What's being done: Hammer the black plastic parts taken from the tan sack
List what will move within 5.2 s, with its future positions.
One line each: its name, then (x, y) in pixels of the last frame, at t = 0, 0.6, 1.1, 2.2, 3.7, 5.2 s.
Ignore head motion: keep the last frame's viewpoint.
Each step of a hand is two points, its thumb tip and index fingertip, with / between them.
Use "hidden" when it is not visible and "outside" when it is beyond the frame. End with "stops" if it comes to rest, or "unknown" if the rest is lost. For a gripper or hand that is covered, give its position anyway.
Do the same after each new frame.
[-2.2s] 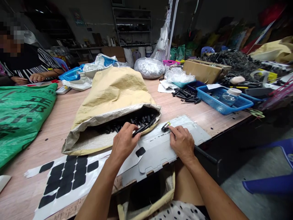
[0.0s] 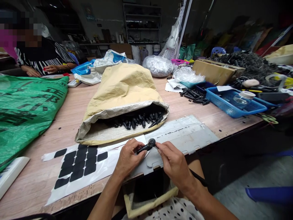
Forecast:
small mallet with yellow and black head: (176, 164) (198, 143) (198, 142) (198, 144) (198, 144) (193, 146)
black plastic part: hidden hidden hidden hidden (141, 120) (143, 144)
left hand: (145, 150)/(146, 148) (142, 143)/(140, 153) (142, 144)/(140, 155) (143, 143)/(139, 155) (139, 127)/(146, 125) (145, 147)/(145, 143)
right hand: (164, 150)/(155, 141) (183, 132)/(179, 128) (153, 147)/(151, 136) (171, 135)/(170, 130) (181, 131)/(180, 128) (181, 136)/(180, 135)

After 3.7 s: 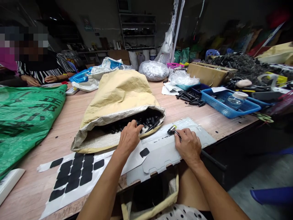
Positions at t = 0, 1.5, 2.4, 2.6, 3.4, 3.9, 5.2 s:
small mallet with yellow and black head: (195, 147) (189, 150) (172, 160) (173, 159) (188, 146) stops
black plastic part: (137, 125) (140, 149) (140, 151) (140, 151) (141, 150) (156, 193) hidden
left hand: (135, 132)/(143, 129) (142, 152)/(142, 148) (142, 154)/(143, 150) (143, 153)/(143, 150) (140, 149)/(142, 152) (155, 196)/(155, 197) unknown
right hand: (177, 134)/(177, 132) (177, 140)/(177, 139) (161, 152)/(151, 142) (162, 151)/(153, 141) (175, 136)/(169, 130) stops

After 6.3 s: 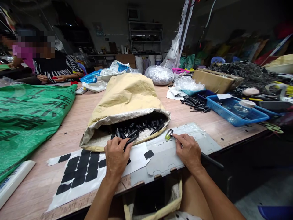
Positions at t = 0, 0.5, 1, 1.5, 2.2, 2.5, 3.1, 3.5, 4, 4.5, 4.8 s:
small mallet with yellow and black head: (193, 150) (193, 149) (180, 166) (182, 166) (199, 150) (199, 151) (198, 151) (199, 150) (200, 151) (189, 156) (177, 166)
black plastic part: (130, 141) (149, 153) (147, 155) (147, 156) (147, 155) (147, 155) (160, 193) hidden hidden hidden hidden
black plastic part: (132, 134) (132, 134) (132, 134) (132, 134) (132, 134) (132, 134) (132, 134) (132, 134) (146, 151) (147, 154) (145, 155)
left hand: (131, 143)/(130, 139) (149, 156)/(149, 152) (148, 158)/(149, 155) (148, 157)/(149, 155) (145, 158)/(147, 155) (147, 158)/(147, 155) (157, 192)/(160, 189) (140, 150)/(138, 144) (146, 152)/(145, 149) (148, 156)/(147, 153) (148, 157)/(148, 153)
right hand: (179, 140)/(173, 134) (179, 140)/(175, 134) (168, 156)/(158, 147) (169, 157)/(159, 147) (184, 139)/(179, 135) (184, 140)/(179, 135) (183, 139)/(179, 134) (183, 139)/(179, 134) (183, 139)/(179, 135) (177, 143)/(171, 136) (161, 155)/(151, 150)

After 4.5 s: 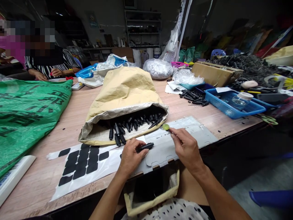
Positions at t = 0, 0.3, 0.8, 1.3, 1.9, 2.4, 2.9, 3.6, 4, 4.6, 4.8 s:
small mallet with yellow and black head: (186, 147) (175, 157) (179, 155) (185, 148) (192, 142) (192, 143) (192, 142) (192, 142) (180, 153) (177, 151) (176, 150)
black plastic part: (122, 139) (122, 139) (122, 139) (122, 139) (122, 139) (122, 139) (124, 137) (144, 145) (145, 146) stops
left hand: (147, 149)/(146, 146) (147, 150)/(146, 146) (147, 149)/(146, 147) (145, 150)/(145, 146) (146, 153)/(147, 150) (145, 172)/(147, 166) (127, 140)/(129, 137) (145, 147)/(145, 144) (147, 149)/(146, 145) stops
right hand: (174, 136)/(168, 129) (159, 148)/(149, 142) (164, 146)/(154, 139) (174, 135)/(168, 130) (177, 134)/(173, 129) (177, 133)/(173, 129) (176, 133)/(173, 129) (176, 133)/(173, 129) (167, 140)/(160, 134) (165, 141)/(159, 135) (163, 141)/(158, 135)

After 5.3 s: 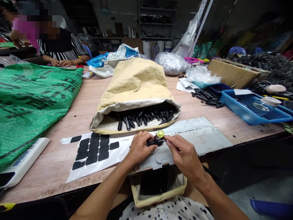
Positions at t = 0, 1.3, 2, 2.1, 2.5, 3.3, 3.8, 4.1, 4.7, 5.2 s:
small mallet with yellow and black head: (185, 154) (205, 146) (205, 146) (205, 146) (205, 145) (198, 148) (187, 158) (193, 158) (209, 147) (209, 147)
black plastic part: (127, 123) (127, 123) (127, 123) (127, 123) (128, 125) (156, 142) stops
left hand: (156, 146)/(155, 142) (155, 145)/(155, 144) (155, 160)/(157, 154) (137, 138)/(142, 132) (127, 127)/(131, 124) (157, 144)/(157, 141) (157, 144)/(158, 143) (157, 144)/(158, 142) (154, 144)/(155, 141) (155, 145)/(155, 141)
right hand: (170, 142)/(163, 136) (190, 132)/(185, 127) (188, 132)/(185, 127) (188, 132)/(185, 127) (188, 132)/(185, 127) (185, 134)/(179, 127) (174, 146)/(163, 137) (179, 145)/(169, 135) (193, 133)/(188, 128) (192, 134)/(189, 128)

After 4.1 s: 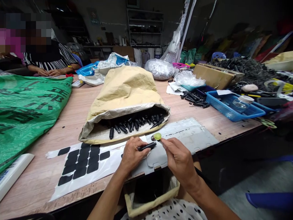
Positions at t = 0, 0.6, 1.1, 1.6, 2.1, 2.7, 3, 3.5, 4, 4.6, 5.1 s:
small mallet with yellow and black head: (180, 158) (198, 146) (197, 146) (189, 151) (179, 159) (180, 158) (188, 151) (199, 145) stops
black plastic part: (112, 133) (112, 133) (112, 133) (112, 133) (112, 133) (112, 133) (112, 133) (112, 133) (112, 133) (110, 130) (148, 145)
left hand: (149, 149)/(150, 146) (146, 148)/(146, 145) (147, 149)/(147, 146) (148, 149)/(147, 144) (148, 149)/(149, 145) (148, 150)/(149, 146) (148, 149)/(149, 145) (147, 149)/(148, 146) (154, 183)/(160, 175) (113, 132)/(110, 131) (151, 146)/(149, 143)
right hand: (168, 147)/(158, 138) (183, 134)/(178, 130) (182, 135)/(179, 130) (177, 137)/(172, 131) (164, 146)/(157, 140) (166, 147)/(157, 139) (175, 139)/(168, 133) (183, 133)/(180, 128) stops

